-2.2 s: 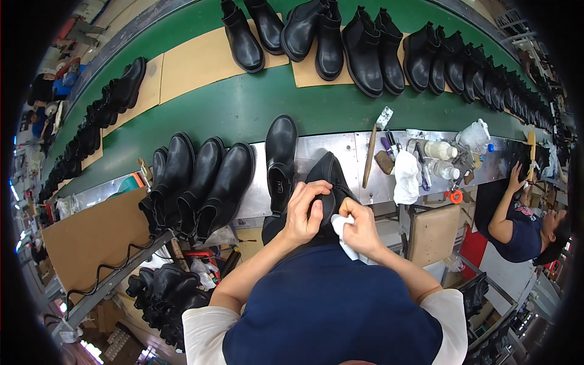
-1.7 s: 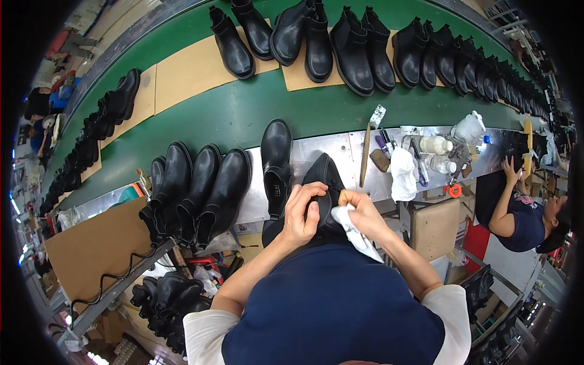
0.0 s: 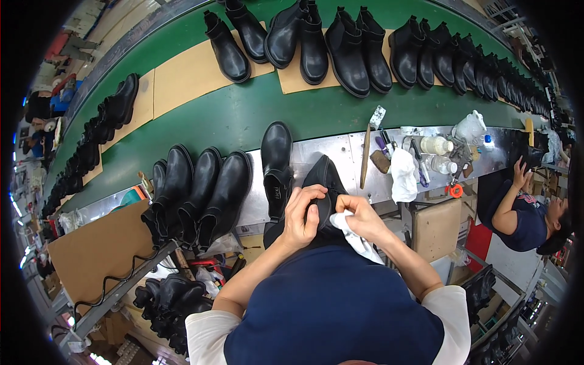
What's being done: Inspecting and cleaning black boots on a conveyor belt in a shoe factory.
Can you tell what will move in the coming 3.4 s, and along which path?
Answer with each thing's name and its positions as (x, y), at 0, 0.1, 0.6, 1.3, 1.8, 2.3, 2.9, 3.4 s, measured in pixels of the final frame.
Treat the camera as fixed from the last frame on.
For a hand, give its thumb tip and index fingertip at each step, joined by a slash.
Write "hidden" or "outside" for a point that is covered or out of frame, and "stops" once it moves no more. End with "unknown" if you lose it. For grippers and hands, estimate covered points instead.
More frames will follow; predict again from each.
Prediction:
right hand: (335, 216)/(344, 218) (334, 214)/(343, 217) (337, 204)/(343, 207) (334, 220)/(341, 219) stops

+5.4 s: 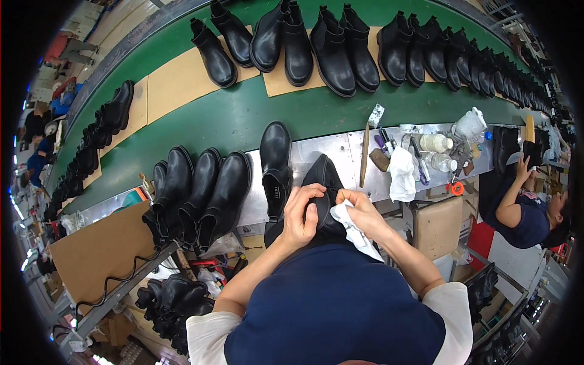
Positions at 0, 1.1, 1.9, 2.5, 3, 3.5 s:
black ankle boot: (325, 193) (350, 212) (349, 211) (333, 197) (328, 192) (327, 192)
stained white cloth: (353, 230) (402, 197) (408, 197) (373, 231) (357, 239) (356, 239)
clear plastic bottle: (443, 162) (443, 162) (444, 174) (443, 162) stops
right hand: (334, 211)/(341, 212) (404, 167)/(408, 157) (424, 187)/(434, 180) (360, 216)/(353, 205) (341, 220)/(342, 216) (342, 216)/(343, 215)

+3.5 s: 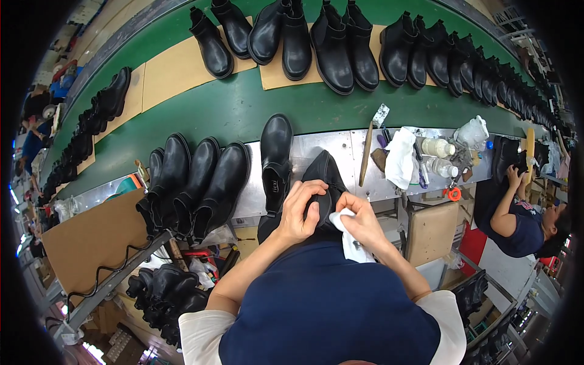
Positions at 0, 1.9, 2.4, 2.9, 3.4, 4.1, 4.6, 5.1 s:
right hand: (340, 215)/(340, 214) (337, 213)/(342, 220) (338, 211)/(344, 217) (344, 200)/(342, 200) (338, 214)/(337, 213) (335, 219)/(337, 220) stops

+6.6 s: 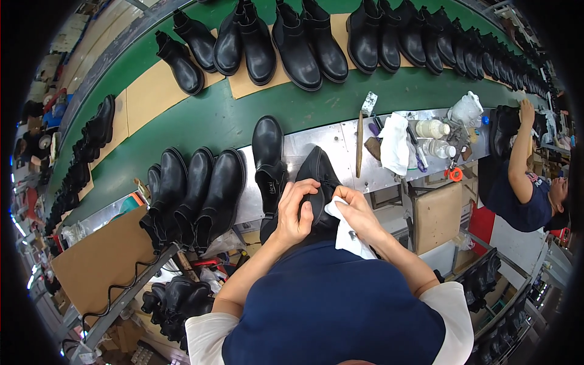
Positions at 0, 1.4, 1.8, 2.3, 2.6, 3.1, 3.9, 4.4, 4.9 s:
right hand: (332, 207)/(337, 210) (337, 208)/(335, 204) (331, 214)/(336, 212) (333, 207)/(337, 210) (332, 208)/(335, 212) (332, 205)/(336, 209) (331, 209)/(336, 213) (336, 187)/(337, 190) (329, 215)/(334, 215)

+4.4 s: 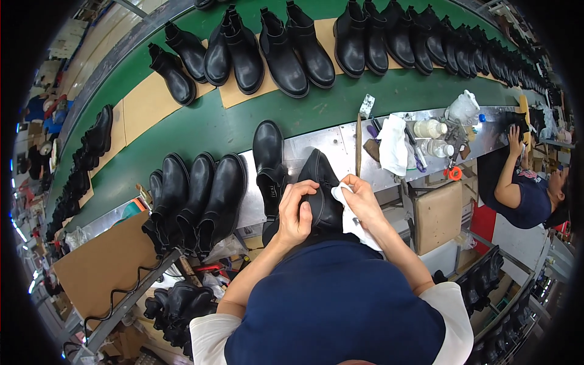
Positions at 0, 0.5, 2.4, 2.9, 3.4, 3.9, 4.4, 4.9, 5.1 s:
stained white cloth: (354, 221) (350, 236) (348, 234) (348, 228) (359, 226) (353, 225) (354, 232) (351, 226) (360, 206)
left hand: (309, 203)/(312, 193) (308, 204)/(311, 194) (310, 204)/(313, 194) (310, 204)/(312, 194) (295, 199)/(301, 189) (309, 204)/(311, 193) (308, 204)/(311, 193) unknown
right hand: (337, 188)/(337, 191) (330, 216)/(335, 216) (332, 209)/(335, 212) (331, 200)/(333, 202) (342, 205)/(330, 187) (331, 199)/(328, 195) (332, 211)/(326, 199) (328, 197)/(325, 195) (346, 174)/(341, 173)

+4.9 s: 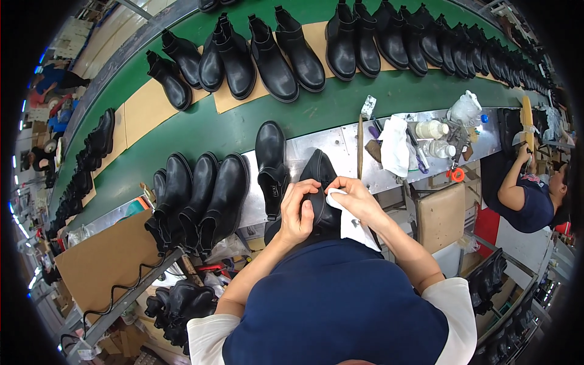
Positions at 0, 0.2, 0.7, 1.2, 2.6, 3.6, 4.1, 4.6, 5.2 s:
black ankle boot: (326, 197) (327, 198) (338, 204) (338, 204) (341, 203) (325, 190) (325, 191) (325, 190) (333, 195)
stained white cloth: (354, 224) (362, 204) (370, 168) stops
white cloth: (394, 146) (394, 146) (395, 146) (390, 143) (405, 165) (359, 210) (358, 201) (359, 220) (389, 135)
cream-white plastic bottle: (432, 130) (432, 130) (432, 130) (432, 130) (441, 138) (437, 130) stops
right hand: (331, 196)/(328, 194) (349, 173)/(344, 172) (397, 137)/(403, 144) (395, 141)/(400, 137) (416, 162)/(425, 144) (337, 204)/(332, 193) (337, 196)/(328, 187) (340, 205)/(326, 188) (395, 128)/(400, 114)

